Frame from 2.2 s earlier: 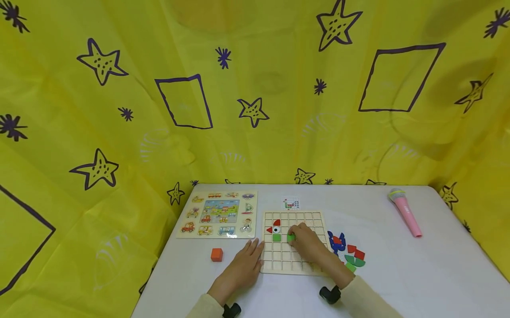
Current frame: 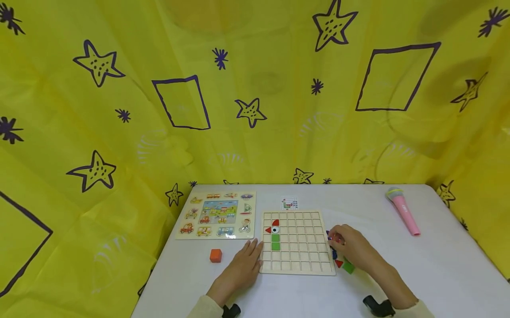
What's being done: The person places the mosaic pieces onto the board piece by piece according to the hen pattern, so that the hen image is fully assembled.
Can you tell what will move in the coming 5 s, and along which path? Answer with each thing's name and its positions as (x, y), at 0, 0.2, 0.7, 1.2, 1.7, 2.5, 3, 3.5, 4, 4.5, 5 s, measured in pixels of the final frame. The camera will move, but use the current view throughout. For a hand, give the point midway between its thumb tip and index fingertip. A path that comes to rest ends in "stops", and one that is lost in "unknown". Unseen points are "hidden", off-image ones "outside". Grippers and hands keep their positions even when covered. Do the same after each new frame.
dark green quarter-circle tile: (358, 262) (358, 262) (358, 262) (356, 262) (351, 261) (354, 264) (351, 261) (327, 253) (290, 253) (276, 255) (277, 254)
right hand: (332, 243) (353, 248) (364, 263) (359, 265) (354, 263) (357, 266) (354, 264) (330, 257) (292, 256) (281, 262) (279, 259)

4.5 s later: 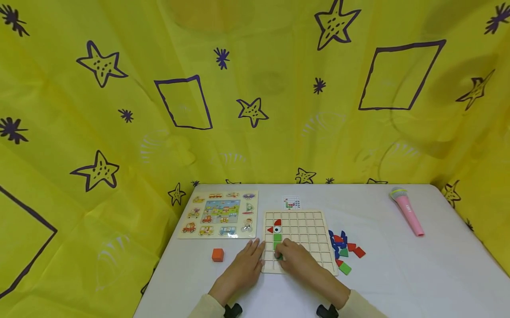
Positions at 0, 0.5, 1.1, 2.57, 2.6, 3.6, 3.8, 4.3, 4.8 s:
light green square tile: (345, 269) (345, 269) (345, 269) (344, 267) (344, 267) (349, 262) (350, 259) (331, 249) (303, 249)
right hand: (283, 261) (281, 259) (282, 258) (347, 267) (347, 268) (352, 264) (353, 260) (334, 252) (305, 251)

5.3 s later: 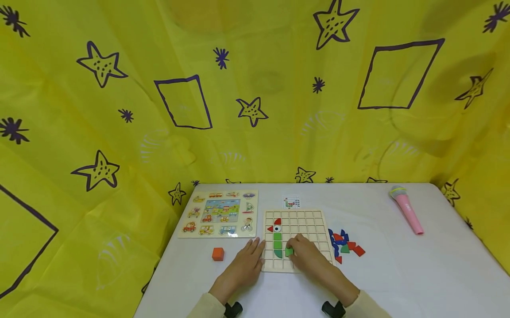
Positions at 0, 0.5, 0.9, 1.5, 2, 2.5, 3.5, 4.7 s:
dark green quarter-circle tile: (345, 249) (345, 249) (345, 249) (345, 249) (344, 249) (348, 249) (357, 259) (358, 260)
right hand: (291, 254) (290, 258) (291, 259) (323, 247) (348, 251) (349, 254) (356, 262) (358, 264)

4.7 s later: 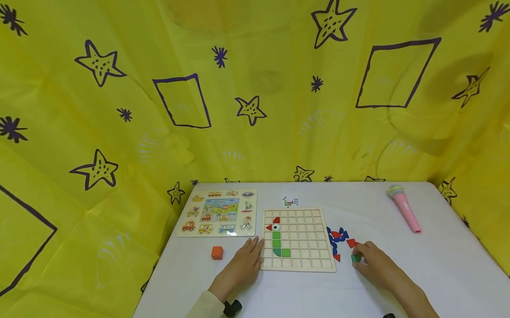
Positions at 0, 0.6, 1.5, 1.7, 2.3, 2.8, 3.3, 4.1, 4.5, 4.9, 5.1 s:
dark green quarter-circle tile: (356, 258) (348, 256) (298, 252) stops
right hand: (357, 262) (349, 260) (298, 258) (295, 257) (297, 257) (299, 256) (299, 255) (320, 244) (353, 243) (359, 243) (360, 243)

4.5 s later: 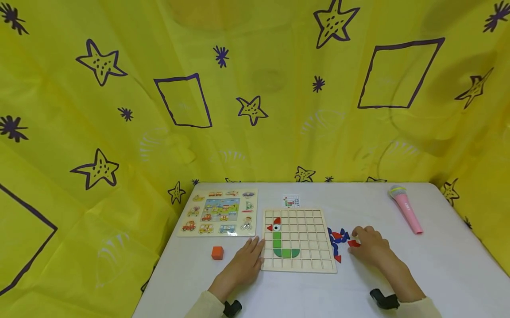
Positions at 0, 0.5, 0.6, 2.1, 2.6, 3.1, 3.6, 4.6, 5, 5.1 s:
red quarter-circle tile: (336, 235) (336, 235) (336, 235) (340, 232) (339, 230) (342, 230) (340, 231) (314, 230) (292, 239) (288, 240)
right hand: (354, 244) (360, 244) (361, 244) (344, 236) (341, 233) (344, 233) (344, 234) (315, 233) (294, 244) (290, 246)

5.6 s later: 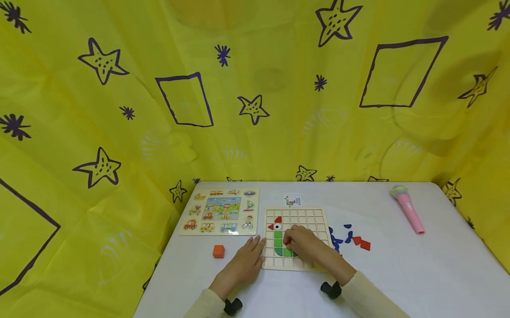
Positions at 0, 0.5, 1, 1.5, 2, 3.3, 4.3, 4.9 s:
red square tile: (365, 246) (365, 246) (365, 246) (365, 246) hidden (363, 244) (368, 238) (327, 233)
right hand: (289, 247) (289, 245) (290, 246) (305, 242) (354, 237) (358, 245) (371, 241) (328, 237)

